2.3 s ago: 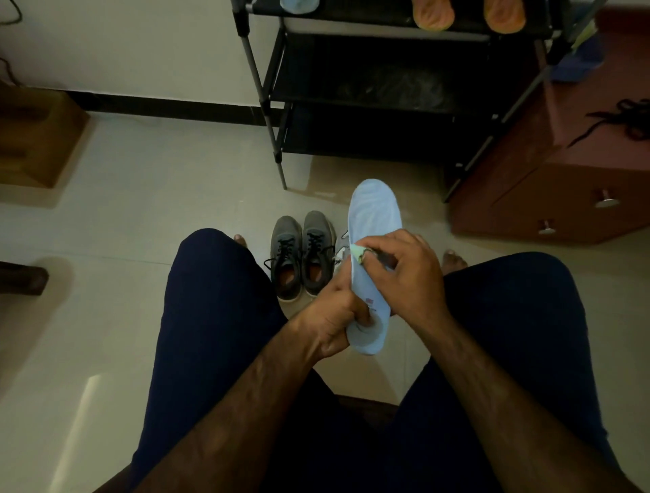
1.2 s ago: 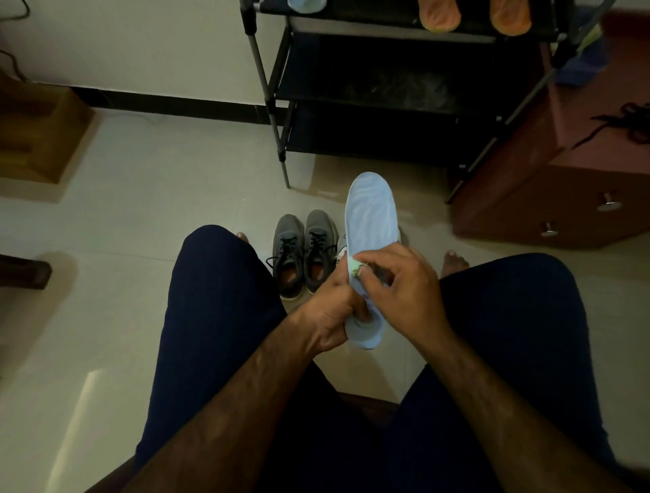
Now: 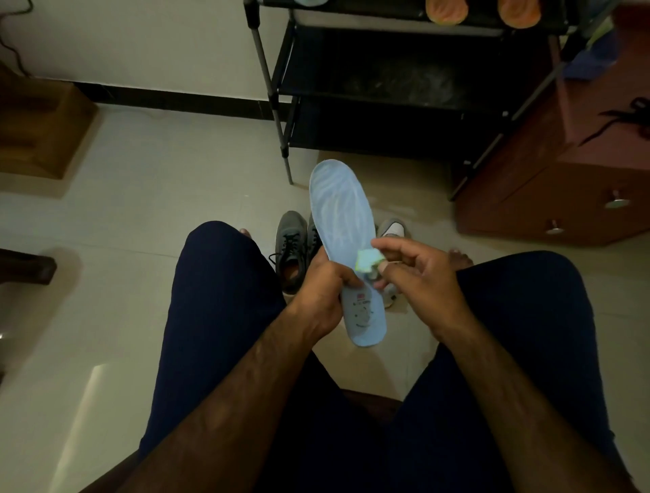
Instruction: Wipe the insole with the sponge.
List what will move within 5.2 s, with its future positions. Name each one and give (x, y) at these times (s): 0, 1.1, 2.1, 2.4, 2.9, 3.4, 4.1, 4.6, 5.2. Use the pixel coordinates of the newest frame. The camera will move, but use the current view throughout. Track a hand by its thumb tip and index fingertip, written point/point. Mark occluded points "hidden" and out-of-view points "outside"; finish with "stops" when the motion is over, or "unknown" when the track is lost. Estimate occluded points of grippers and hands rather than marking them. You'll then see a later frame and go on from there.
light blue insole: (350, 247) (354, 254) (371, 259) (376, 290) (375, 295) (382, 289) (382, 285) (377, 289) (375, 278)
small blue-green sponge: (369, 261) (368, 256) (393, 259) (397, 273) (377, 271) (384, 262) (380, 261) (360, 266) (358, 271)
left hand: (359, 287)/(362, 239) (363, 289)/(374, 243) (356, 302)/(375, 250) (359, 251)/(397, 277) (352, 268)/(388, 277) stops
right hand: (380, 264)/(373, 240) (369, 264)/(369, 245) (396, 268)/(389, 255) (412, 277)/(397, 271) (378, 280)/(376, 272) (382, 264)/(380, 257) (378, 261)/(379, 257) (361, 268)/(363, 264) (358, 273)/(363, 273)

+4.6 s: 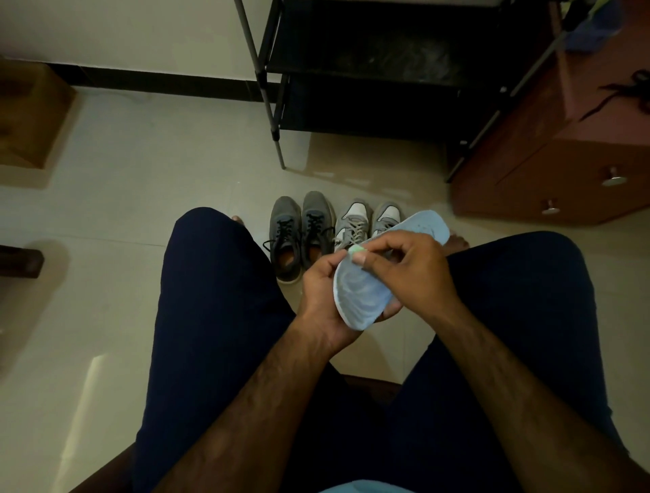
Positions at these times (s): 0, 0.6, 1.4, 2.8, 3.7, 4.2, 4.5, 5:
light blue insole: (374, 274) (372, 263) (366, 263) (362, 251) (375, 268) (370, 254) stops
small blue-green sponge: (356, 251) (354, 256) (364, 253) (370, 267) (350, 249) (361, 258) (360, 263) (370, 250)
left hand: (353, 253)/(388, 257) (348, 251)/(385, 257) (338, 258)/(371, 254) (336, 254)/(366, 246) (357, 264)/(385, 254) (346, 249)/(378, 256) (343, 248)/(374, 255) (345, 242)/(376, 251)
right hand: (357, 253)/(360, 249) (354, 258)/(359, 259) (362, 252)/(369, 255) (365, 270)/(373, 271) (353, 253)/(353, 248) (361, 262)/(363, 256) (361, 270)/(362, 264) (366, 254)/(374, 250)

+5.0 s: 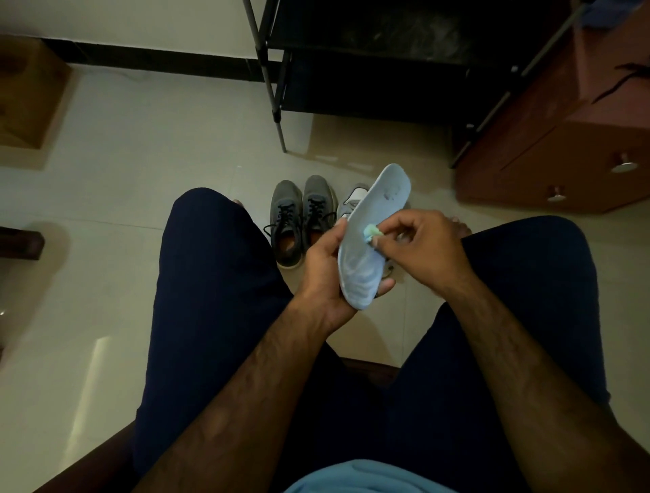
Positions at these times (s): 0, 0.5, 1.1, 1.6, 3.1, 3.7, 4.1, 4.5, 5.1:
light blue insole: (369, 234) (378, 233) (375, 236) (379, 231) (376, 256) (380, 250) (378, 255) (381, 250) (381, 247)
small blue-green sponge: (372, 234) (382, 219) (367, 232) (365, 227) (347, 244) (346, 246) (361, 233) (347, 244) (355, 242)
left hand: (346, 224)/(378, 235) (346, 220)/(377, 226) (347, 220)/(380, 228) (343, 221)/(378, 231) (342, 232)/(380, 240) (346, 236)/(375, 240) (349, 241)/(377, 245) (349, 244)/(378, 248) (343, 235)/(376, 243)
right hand: (368, 238)/(376, 233) (379, 224)/(380, 213) (371, 236)/(376, 227) (366, 236)/(368, 231) (352, 243)/(348, 236) (350, 246)/(346, 240) (364, 232)/(361, 226) (349, 244)/(347, 240) (354, 242)/(353, 238)

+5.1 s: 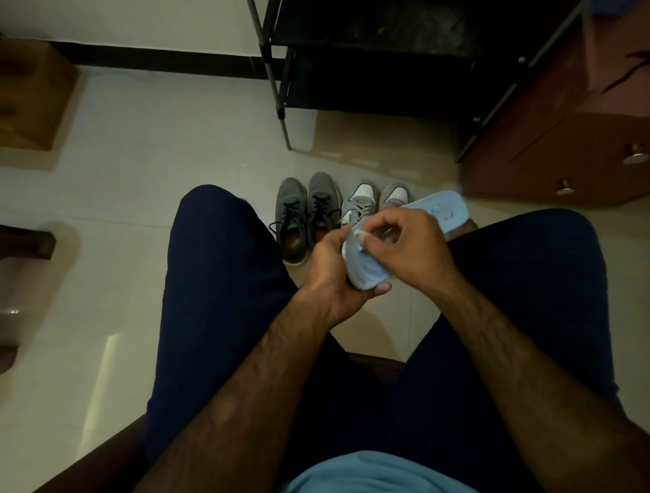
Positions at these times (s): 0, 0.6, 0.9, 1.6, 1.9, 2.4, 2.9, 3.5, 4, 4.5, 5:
light blue insole: (386, 241) (388, 227) (381, 220) (388, 212) (388, 212) (384, 208) (380, 211) (377, 206) stops
small blue-green sponge: (361, 237) (396, 212) (385, 233) (372, 236) (368, 239) (376, 227) (363, 241) (370, 239) (360, 250) (366, 240) (367, 236)
left hand: (348, 230)/(381, 237) (346, 223)/(371, 232) (341, 222)/(367, 228) (352, 227)/(377, 227) (349, 231)/(378, 230) (348, 232)/(371, 225) (345, 234)/(367, 224) (342, 237)/(361, 217) stops
right hand: (359, 237)/(358, 233) (402, 209)/(399, 198) (390, 239)/(388, 227) (374, 231)/(375, 226) (368, 246)/(364, 232) (375, 229)/(374, 220) (365, 245)/(361, 235) (367, 244)/(366, 236) (362, 258)/(359, 249) (363, 246)/(363, 237) (364, 241)/(364, 232)

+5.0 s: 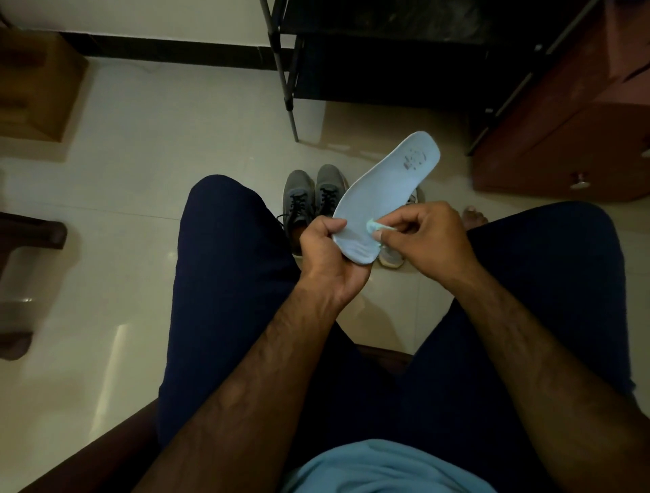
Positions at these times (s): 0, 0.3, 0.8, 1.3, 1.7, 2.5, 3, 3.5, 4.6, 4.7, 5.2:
light blue insole: (383, 194) (385, 195) (385, 196) (379, 199) (378, 191) (374, 188) (382, 187) (388, 189) (375, 187) (372, 189) (369, 189)
small blue-green sponge: (377, 228) (372, 228) (359, 244) (355, 244) (367, 237) (364, 252) (364, 256) (355, 243) (374, 241) (359, 246) (359, 244)
right hand: (373, 233)/(373, 224) (370, 233)/(369, 223) (361, 246)/(359, 238) (355, 250)/(354, 243) (366, 241)/(366, 235) (367, 260)/(362, 249) (360, 261)/(356, 253) (354, 253)/(346, 241) (371, 248)/(367, 240) (358, 254)/(354, 245) (356, 245)/(356, 240)

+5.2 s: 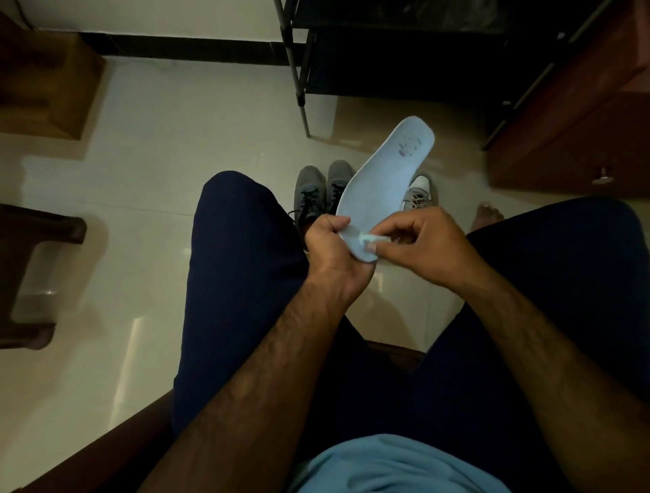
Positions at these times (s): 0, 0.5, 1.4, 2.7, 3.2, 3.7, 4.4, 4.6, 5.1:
light blue insole: (382, 185) (387, 184) (409, 72) outside outside outside stops
small blue-green sponge: (372, 240) (376, 229) (411, 86) outside outside outside (433, 156) (420, 185) (407, 200)
orange insole: hidden hidden outside outside outside outside (374, 122) (367, 143) (361, 156)
left hand: (349, 219)/(370, 205) (354, 216)/(377, 201) (377, 115)/(384, 100) outside outside outside (398, 190)/(423, 147) (403, 219)/(410, 163) (398, 242)/(406, 188)
right hand: (369, 241)/(368, 236) (374, 236)/(371, 225) (408, 85)/(411, 77) outside outside outside (428, 161)/(432, 143) (420, 190)/(423, 177) (413, 211)/(409, 186)

